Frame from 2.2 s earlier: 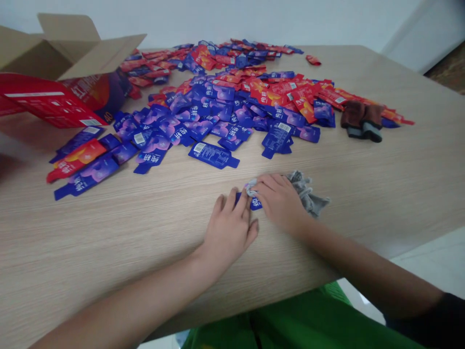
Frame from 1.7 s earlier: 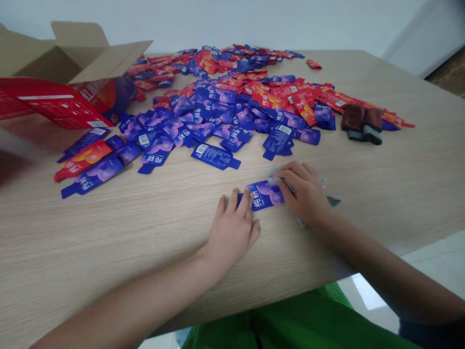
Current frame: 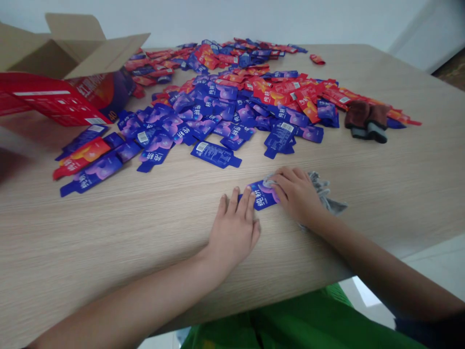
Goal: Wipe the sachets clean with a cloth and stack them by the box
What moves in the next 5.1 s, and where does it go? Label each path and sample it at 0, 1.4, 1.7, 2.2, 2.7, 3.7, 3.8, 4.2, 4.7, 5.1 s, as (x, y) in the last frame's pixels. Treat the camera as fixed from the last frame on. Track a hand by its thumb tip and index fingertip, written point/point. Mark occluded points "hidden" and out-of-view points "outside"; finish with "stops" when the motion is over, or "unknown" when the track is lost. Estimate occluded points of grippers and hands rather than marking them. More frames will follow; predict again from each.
grey cloth: (321, 194) (327, 194) (323, 190) (337, 196) (335, 199) (313, 193) (309, 195) (338, 197) (332, 194) (311, 197)
right hand: (272, 187)/(267, 186) (278, 188)/(272, 188) (275, 186)/(269, 187) (292, 183)/(286, 184) (289, 190)/(281, 190) (272, 190)/(262, 188) (266, 195)/(254, 190) (295, 184)/(281, 177) (287, 188)/(275, 186) (270, 199)/(256, 196)

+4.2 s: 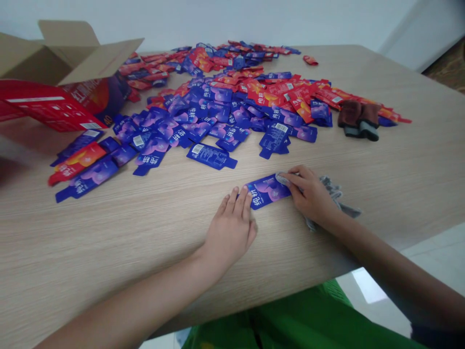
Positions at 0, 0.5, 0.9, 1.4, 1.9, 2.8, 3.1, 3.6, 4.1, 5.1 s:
grey cloth: (331, 195) (326, 192) (306, 196) (323, 190) (333, 191) (300, 190) (330, 189) (307, 189) (303, 188) (314, 188)
purple sachet: (266, 191) (264, 192) (263, 188) (265, 191) (266, 190) (257, 197) (266, 189) (261, 192) (259, 196) (262, 191)
right hand: (290, 183)/(276, 177) (282, 187)/(270, 186) (265, 198)/(252, 196) (282, 188)/(270, 184) (292, 185)/(281, 182) (254, 192)/(244, 188) (285, 183)/(274, 172) (265, 193)/(251, 188) (266, 191)/(249, 186) (272, 189)/(260, 188)

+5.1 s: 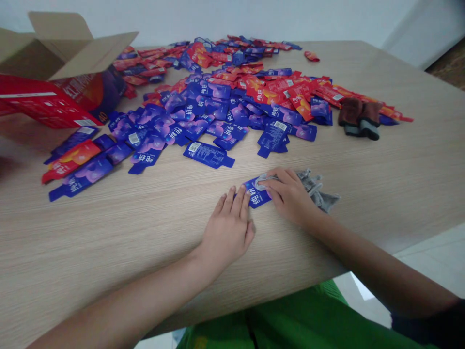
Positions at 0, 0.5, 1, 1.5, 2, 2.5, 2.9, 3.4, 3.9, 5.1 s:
grey cloth: (312, 188) (301, 207) (339, 191) (314, 190) (303, 182) (327, 181) (301, 183) (324, 183) (328, 187) (310, 193)
right hand: (270, 188)/(257, 188) (280, 181)/(270, 179) (293, 181)/(286, 182) (270, 195)/(263, 197) (271, 181)/(257, 176) (286, 179)/(273, 175) (257, 191)/(245, 190) (281, 173)/(269, 172) (286, 179)/(273, 180) (265, 196)/(256, 198)

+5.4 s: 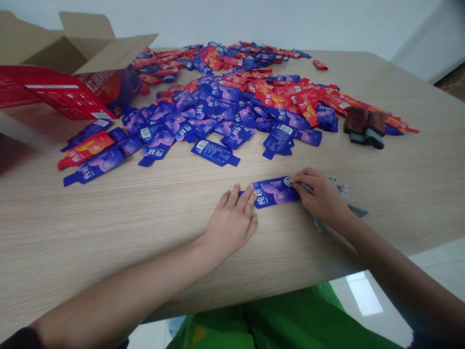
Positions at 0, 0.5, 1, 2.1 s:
grey cloth: (338, 196) (337, 197) (314, 197) (320, 211)
left hand: (254, 217)/(256, 194) (254, 217)/(257, 194) (254, 216)/(255, 195) (257, 201)/(256, 194)
right hand: (294, 184)/(289, 186) (291, 190)/(283, 191) (269, 196)/(260, 198) (296, 183)/(289, 183)

